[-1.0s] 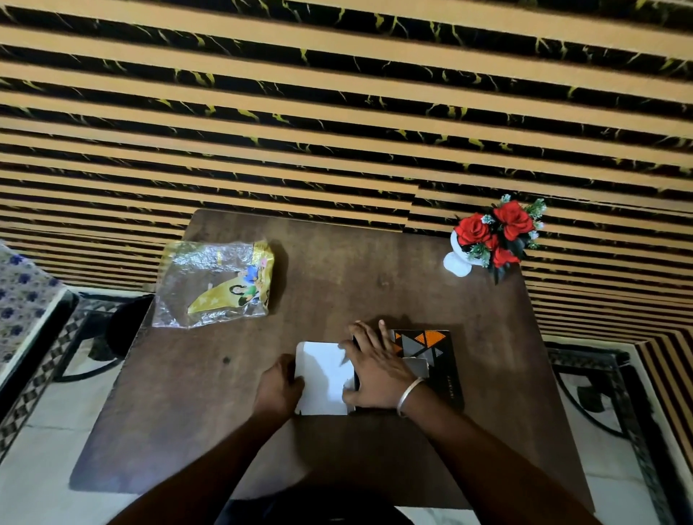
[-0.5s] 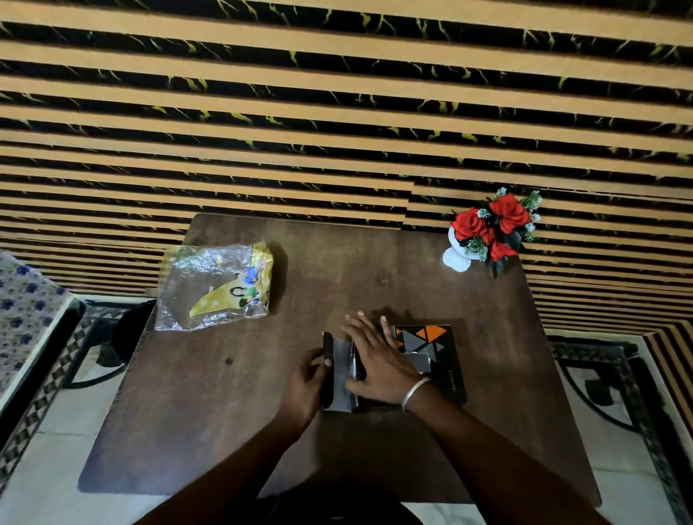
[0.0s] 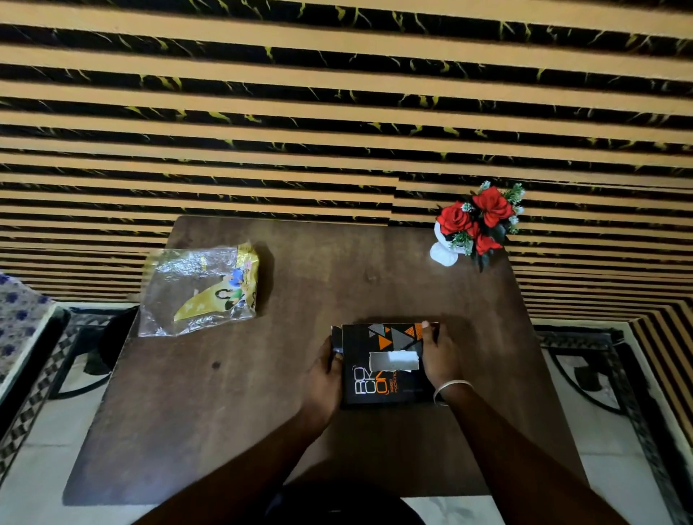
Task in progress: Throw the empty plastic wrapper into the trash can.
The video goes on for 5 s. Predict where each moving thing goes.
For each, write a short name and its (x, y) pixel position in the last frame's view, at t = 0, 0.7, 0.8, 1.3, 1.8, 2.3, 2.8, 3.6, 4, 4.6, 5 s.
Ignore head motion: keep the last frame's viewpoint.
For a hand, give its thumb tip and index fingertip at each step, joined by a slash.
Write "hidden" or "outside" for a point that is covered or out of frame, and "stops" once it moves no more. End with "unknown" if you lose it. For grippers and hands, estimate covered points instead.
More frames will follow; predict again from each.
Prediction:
black tissue box with orange triangles: (390, 364) (390, 361) (388, 350) (361, 249) (351, 228) stops
clear and yellow plastic wrapper: (199, 289) (199, 289) (199, 289) (199, 289) (199, 289) (199, 289) (199, 289) (206, 289) (227, 296) (237, 316) (217, 318)
left hand: (344, 352)/(340, 334) (352, 349)/(347, 330) (349, 336)/(347, 319) (326, 233)/(324, 229) (319, 214)/(323, 214) (318, 211)/(322, 213) (276, 196)/(260, 189) (197, 306)/(160, 293) (210, 308)/(211, 302) (227, 322)/(234, 313) (215, 326)/(217, 322)
right hand: (426, 323)/(427, 328) (424, 320)/(425, 329) (425, 317)/(420, 324) (393, 223)/(402, 226) (379, 204)/(386, 209) (380, 207)/(390, 210) (374, 189)/(386, 183) (242, 305)/(252, 259) (248, 322)/(238, 296) (254, 317)/(246, 312) (239, 321)/(226, 317)

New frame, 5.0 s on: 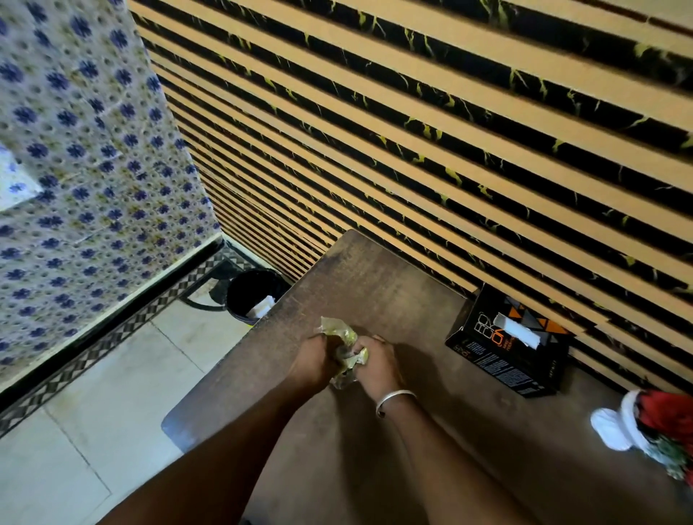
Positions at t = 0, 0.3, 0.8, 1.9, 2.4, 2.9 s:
clear and yellow plastic wrapper: (342, 351) (291, 338) (182, 315) (198, 238) (235, 264) (258, 294)
left hand: (340, 363)/(342, 358) (286, 359)/(292, 353) (165, 336)/(175, 329) (184, 229)/(189, 232) (224, 264)/(228, 265) (252, 300)/(255, 298)
right hand: (360, 368)/(351, 357) (311, 361)/(303, 348) (184, 340)/(183, 328) (202, 255)/(201, 250) (239, 273)/(240, 276) (258, 300)/(260, 301)

